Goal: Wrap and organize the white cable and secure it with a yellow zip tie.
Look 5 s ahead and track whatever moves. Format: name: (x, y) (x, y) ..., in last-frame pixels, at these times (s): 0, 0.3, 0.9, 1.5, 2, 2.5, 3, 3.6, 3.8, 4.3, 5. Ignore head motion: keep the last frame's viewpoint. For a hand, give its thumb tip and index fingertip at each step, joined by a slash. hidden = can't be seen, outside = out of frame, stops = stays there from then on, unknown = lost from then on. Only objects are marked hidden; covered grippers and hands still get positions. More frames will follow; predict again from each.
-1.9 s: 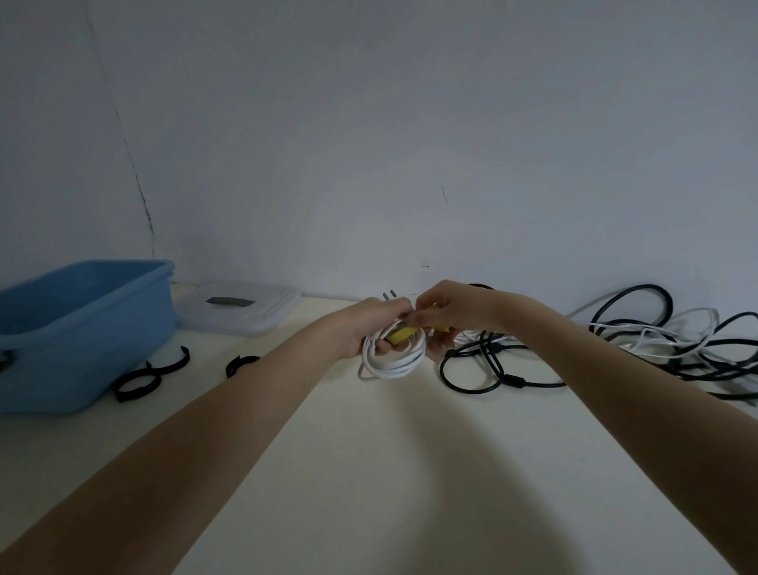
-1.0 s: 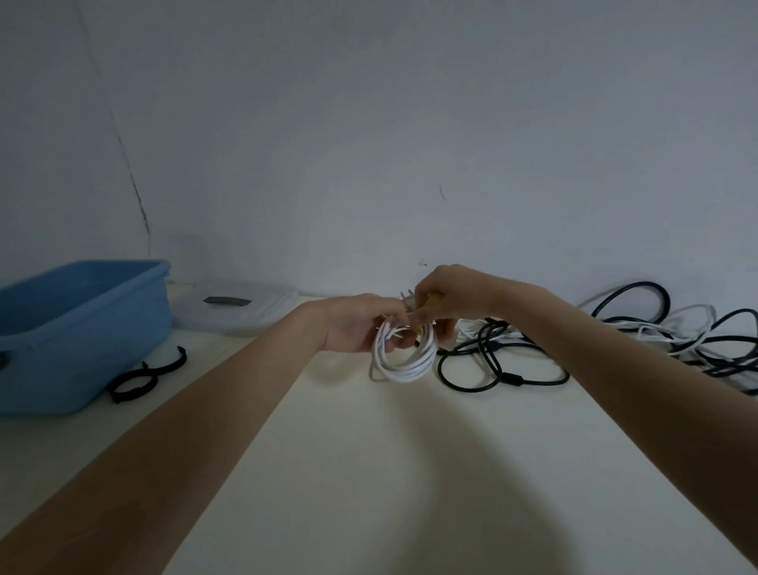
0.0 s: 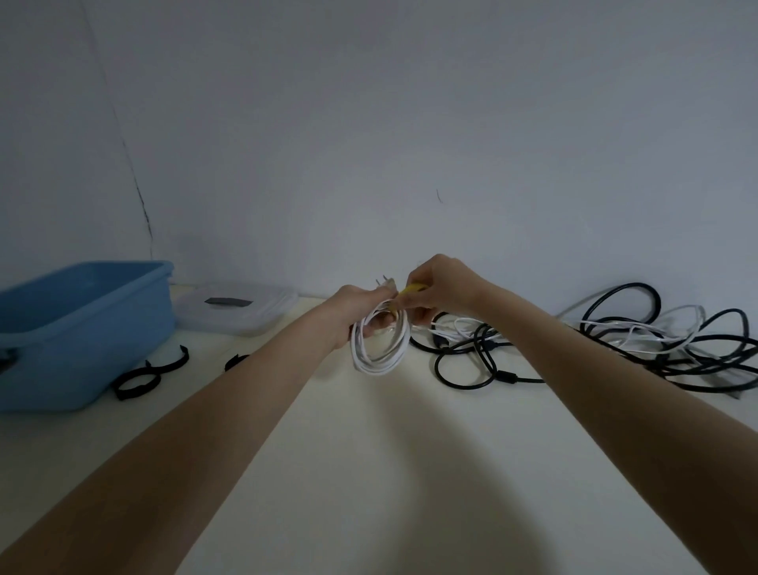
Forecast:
coiled white power cable: (380, 338) (391, 335) (394, 327) (406, 327) (413, 316) (402, 307) (391, 305) (388, 306) (392, 308) (384, 295) (165, 243)
yellow cable tie: (412, 289) (415, 290) (406, 293) (417, 285) (424, 277) (404, 281) (384, 284) (379, 281) (392, 283) (381, 258) (179, 222)
left hand: (398, 285)/(394, 306) (398, 286)/(398, 298) (404, 276)/(401, 275) (415, 292)/(418, 285) (418, 289)/(424, 272) (404, 280)/(405, 264) (393, 273)/(389, 261) (382, 275)/(378, 255) (391, 278)/(391, 270) (381, 268)/(383, 256) (164, 237)/(159, 238)
right hand: (390, 305)/(411, 308) (395, 302)/(428, 305) (412, 290)/(413, 298) (419, 284)/(420, 290) (418, 278)/(422, 283) (414, 268)/(417, 270) (403, 294)/(390, 265) (383, 284)/(383, 280) (386, 266)/(393, 269) (380, 246)/(382, 252) (185, 227)/(189, 217)

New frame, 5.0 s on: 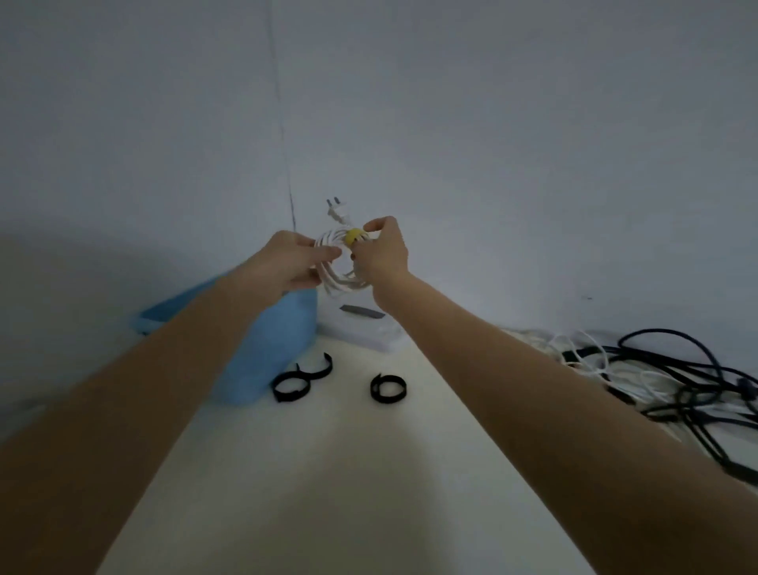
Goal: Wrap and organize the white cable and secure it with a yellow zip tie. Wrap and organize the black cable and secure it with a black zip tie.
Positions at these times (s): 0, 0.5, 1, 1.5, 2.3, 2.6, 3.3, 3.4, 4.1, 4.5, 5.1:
coiled white power cable: (342, 258) (256, 286) (270, 300) stops
yellow cable tie: (353, 237) (273, 272) hidden hidden hidden hidden hidden hidden hidden hidden hidden
black USB extension cable: (675, 397) (675, 397) (675, 397) (675, 397) (743, 456) outside (640, 408) (637, 388) (705, 432) (688, 398) (699, 313)
left hand: (340, 252)/(333, 252) (251, 275)/(242, 270) (362, 299)/(372, 300) (556, 390)/(569, 398) (746, 456)/(736, 434) outside (708, 268)/(704, 312) (740, 237)/(745, 279) (750, 290)/outside outside (737, 92)/outside
right hand: (357, 243)/(361, 233) (280, 273)/(273, 276) (372, 330)/(366, 338) (630, 431)/(626, 393) outside outside outside outside outside outside (689, 430)/(723, 478)

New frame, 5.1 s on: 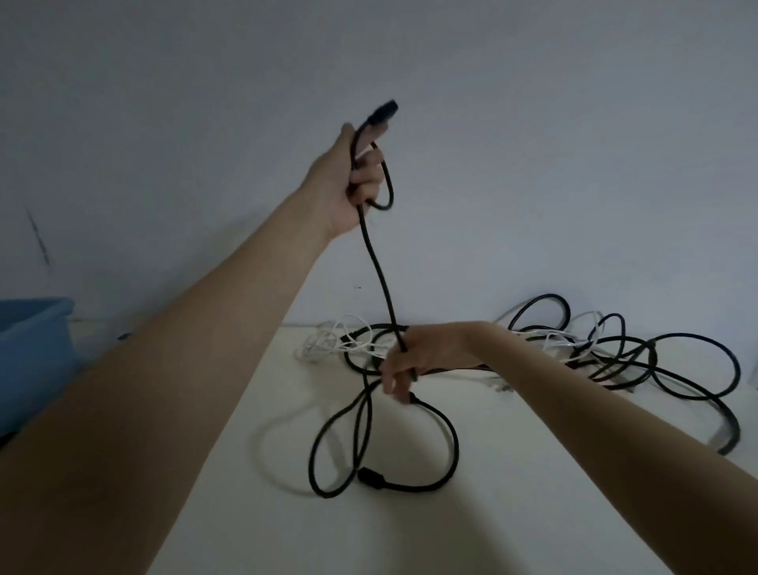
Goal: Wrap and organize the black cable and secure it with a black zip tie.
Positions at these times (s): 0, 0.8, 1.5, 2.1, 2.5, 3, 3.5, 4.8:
black USB extension cable: (381, 285) (379, 315) (383, 300) (370, 263) (340, 270) (343, 241) (334, 275) (339, 258)
left hand: (355, 128)/(391, 133) (382, 269)/(380, 287) (368, 248)/(386, 263) (354, 197)/(370, 206) (339, 202)/(354, 212) (357, 157)/(376, 171) (362, 219)/(357, 235) (364, 199)/(370, 234)
right hand: (383, 370)/(393, 397) (402, 260)/(432, 269) (386, 249)/(377, 252) (379, 304)/(361, 231) (496, 256)/(489, 259) (337, 389)/(324, 353) (395, 278)/(389, 277) (365, 293)/(396, 302)

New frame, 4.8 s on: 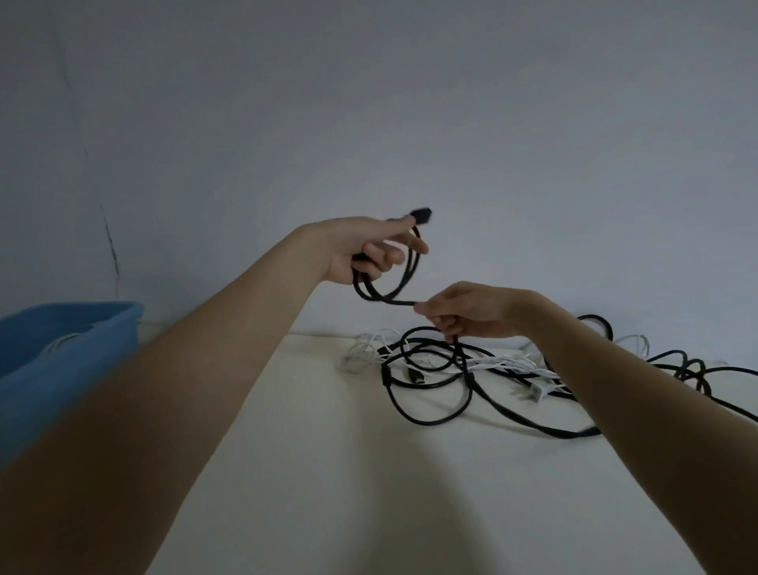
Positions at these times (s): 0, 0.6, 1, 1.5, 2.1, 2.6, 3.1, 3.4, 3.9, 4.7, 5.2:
black USB extension cable: (388, 275) (391, 315) (391, 307) (392, 247) (403, 274) (378, 324) (379, 281) (388, 257) (365, 272) (372, 282) (383, 293)
left hand: (415, 221)/(420, 253) (414, 266)/(423, 287) (404, 253)/(421, 275) (385, 188)/(404, 193) (448, 226)/(488, 257) (405, 299)/(405, 319) (386, 243)/(384, 257) (419, 230)/(417, 243) (368, 243)/(368, 254) (387, 251)/(384, 262) (396, 264)/(400, 281)
right hand: (412, 308)/(442, 318) (437, 272)/(422, 280) (412, 261)/(418, 285) (405, 329)/(396, 349) (398, 318)/(435, 317) (429, 301)/(437, 301) (428, 249)/(430, 263) (413, 295)/(415, 309) (503, 305)/(509, 306) (421, 367)/(409, 369) (426, 325)/(434, 334)

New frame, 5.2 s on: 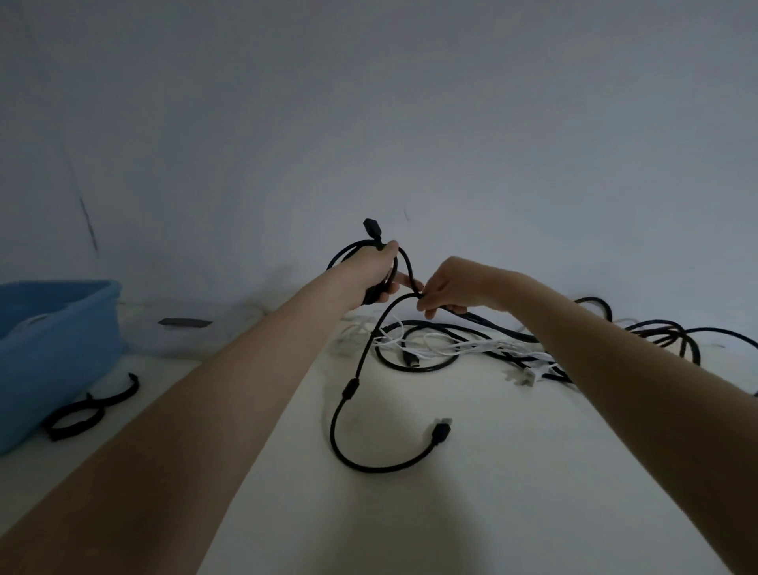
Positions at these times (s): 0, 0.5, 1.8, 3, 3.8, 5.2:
black USB extension cable: (375, 273) (361, 289) (374, 249) (375, 243) (411, 206) (456, 266)
left hand: (390, 242)/(394, 260) (376, 264)/(382, 282) (374, 224)/(388, 247) (376, 215)/(383, 238) (414, 169)/(426, 185) (481, 251)/(496, 273)
right hand: (422, 307)/(429, 316) (483, 235)/(488, 246) (481, 298)/(505, 303) (494, 216)/(495, 232) (488, 251)/(484, 252) (450, 264)/(450, 272)

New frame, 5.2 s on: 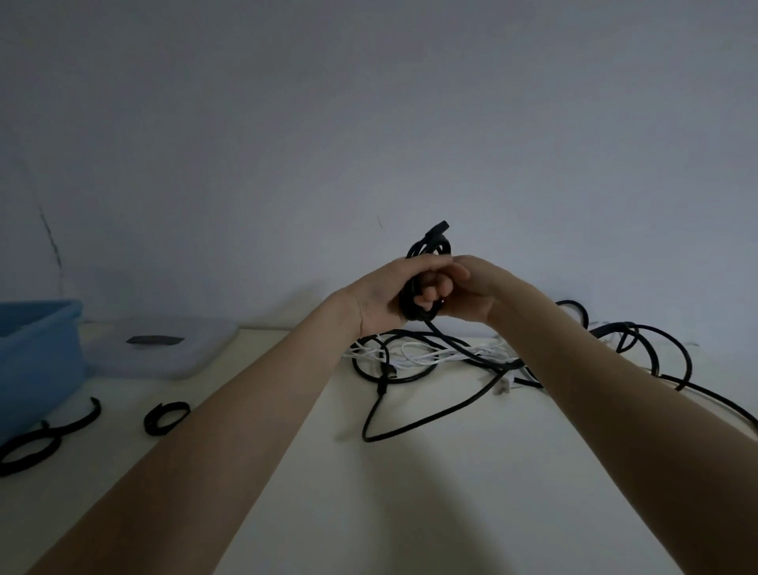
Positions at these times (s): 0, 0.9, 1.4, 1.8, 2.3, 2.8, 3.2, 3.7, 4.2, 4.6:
black USB extension cable: (425, 275) (400, 317) (342, 307) (363, 314) (391, 309) (383, 317) (383, 264) (363, 261) (263, 234) (314, 246)
left hand: (449, 260)/(464, 282) (428, 273)/(450, 314) (381, 261)/(399, 289) (412, 278)/(423, 303) (415, 263)/(421, 289) (411, 275)/(424, 295) (376, 221)/(397, 243) (369, 224)/(393, 241) (273, 200)/(299, 221) (311, 196)/(332, 211)
right hand: (420, 273)/(419, 282) (417, 323)/(427, 324) (446, 273)/(459, 294) (456, 268)/(467, 290) (449, 244)/(450, 255) (437, 235)/(439, 250) (397, 266)/(385, 287) (409, 279)/(389, 269) (553, 243)/(534, 241) (418, 235)/(417, 236)

